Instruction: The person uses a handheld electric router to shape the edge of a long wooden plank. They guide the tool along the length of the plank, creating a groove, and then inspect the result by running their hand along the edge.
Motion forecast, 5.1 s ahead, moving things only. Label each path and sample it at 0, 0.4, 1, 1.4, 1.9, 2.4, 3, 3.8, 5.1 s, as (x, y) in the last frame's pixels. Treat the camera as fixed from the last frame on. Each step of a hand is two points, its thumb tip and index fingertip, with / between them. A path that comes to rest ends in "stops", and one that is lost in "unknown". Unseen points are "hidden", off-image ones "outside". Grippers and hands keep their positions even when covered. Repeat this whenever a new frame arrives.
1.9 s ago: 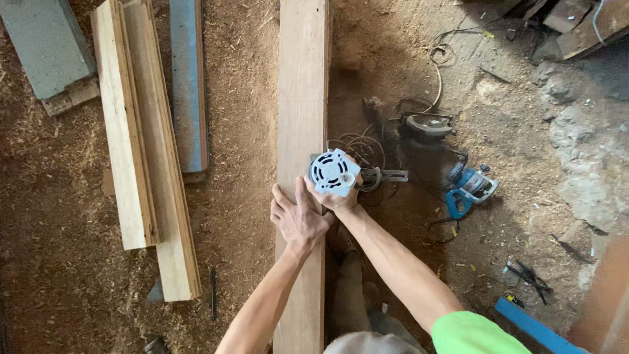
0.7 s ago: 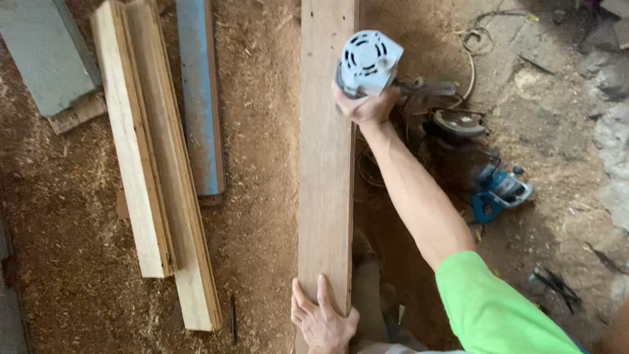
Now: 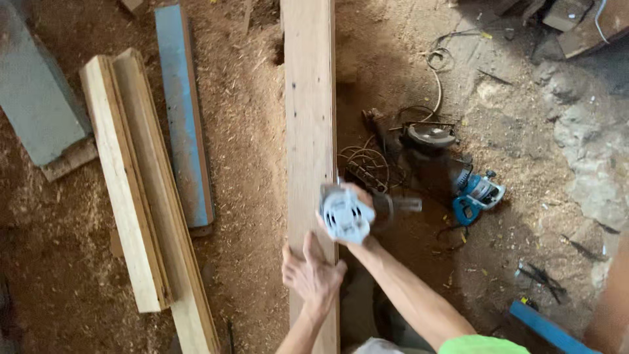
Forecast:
silver handheld electric router: (345, 213) (347, 241) (343, 60) outside (345, 20) outside (392, 28) (404, 152) (395, 130)
long grooved wooden plank: (311, 167) (311, 167) (311, 167) (311, 167) (311, 167) (311, 167) (319, 182) (301, 193) (291, 124)
left hand: (334, 262)/(303, 230) (304, 151)/(281, 140) (322, 169)/(275, 152) (322, 164)/(270, 141) (333, 128)/(287, 98) (338, 151)/(293, 118) (360, 83)/(331, 68) (407, 112)/(406, 111) (303, 181)/(281, 157)
right hand: (317, 215)/(336, 187) (320, 236)/(338, 211) (315, 57)/(337, 37) (316, 8)/outside (315, 45)/(328, 28) outside (358, 47)/(367, 23) (400, 187)/(397, 156) (385, 149)/(382, 141)

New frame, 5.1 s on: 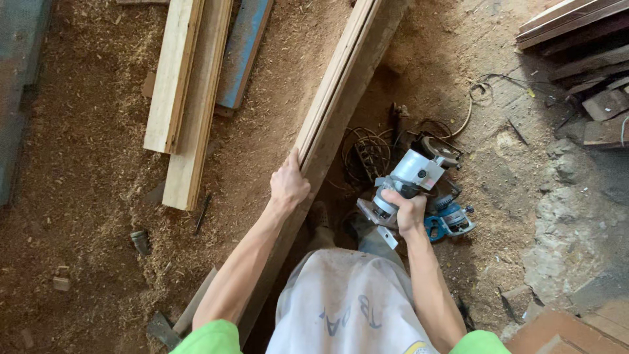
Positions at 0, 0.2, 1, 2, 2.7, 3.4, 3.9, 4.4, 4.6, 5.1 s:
silver handheld electric router: (405, 184) (408, 184) (418, 166) (420, 226) (489, 241) (482, 225) stops
long grooved wooden plank: (316, 123) (314, 146) (337, 121) (240, 161) hidden hidden (469, 172) (451, 240) (445, 210) (359, 177)
left hand: (301, 180)/(292, 148) (306, 198)/(293, 167) (351, 113)/(343, 89) (334, 256)/(332, 245) (440, 273)/(435, 264) (397, 272)/(394, 264) (374, 221)/(372, 197) (387, 246)/(396, 234) (392, 233)/(399, 219) (327, 271)/(315, 247)
right hand: (387, 194)/(389, 184) (388, 192)/(390, 184) (399, 176)/(401, 168) (418, 240)/(419, 240) (499, 225)/(491, 228) (492, 235)/(495, 236) (469, 286)/(461, 285) (503, 225)/(551, 243) (505, 187)/(545, 192) (362, 154)/(388, 144)

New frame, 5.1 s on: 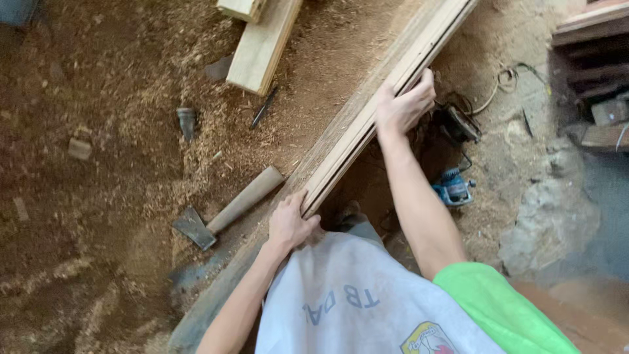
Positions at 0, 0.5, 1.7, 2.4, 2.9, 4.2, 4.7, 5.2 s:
long grooved wooden plank: (385, 106) (361, 125) (357, 165) stops
wide chisel with dark handle: (186, 123) (186, 123) (166, 175) (228, 142) (402, 132) (426, 140) stops
hatchet with wooden handle: (231, 210) (231, 210) (231, 210) (434, 209) (467, 273) (479, 215) (498, 195) (490, 202)
left hand: (320, 218)/(307, 189) (286, 204)/(281, 193) (182, 166)/(173, 159) (251, 140)/(243, 140) (426, 138)/(417, 138) (446, 146)/(441, 132) (447, 145)/(445, 139) (445, 149)/(446, 135)
right hand: (389, 82)/(426, 74) (206, 156)/(213, 136) (246, 220)/(244, 196) (409, 229)/(413, 206) (477, 252)/(467, 244) (473, 201)/(477, 186) (473, 160)/(483, 149) (470, 157)/(475, 149)

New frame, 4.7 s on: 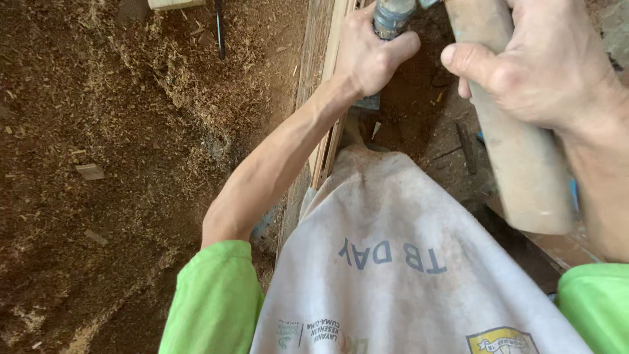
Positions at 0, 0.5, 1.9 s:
hatchet with wooden handle: (501, 93) (491, 105) (494, 112)
left hand: (413, 37)/(408, 27) (413, 43)/(408, 20) (419, 49)/(415, 31)

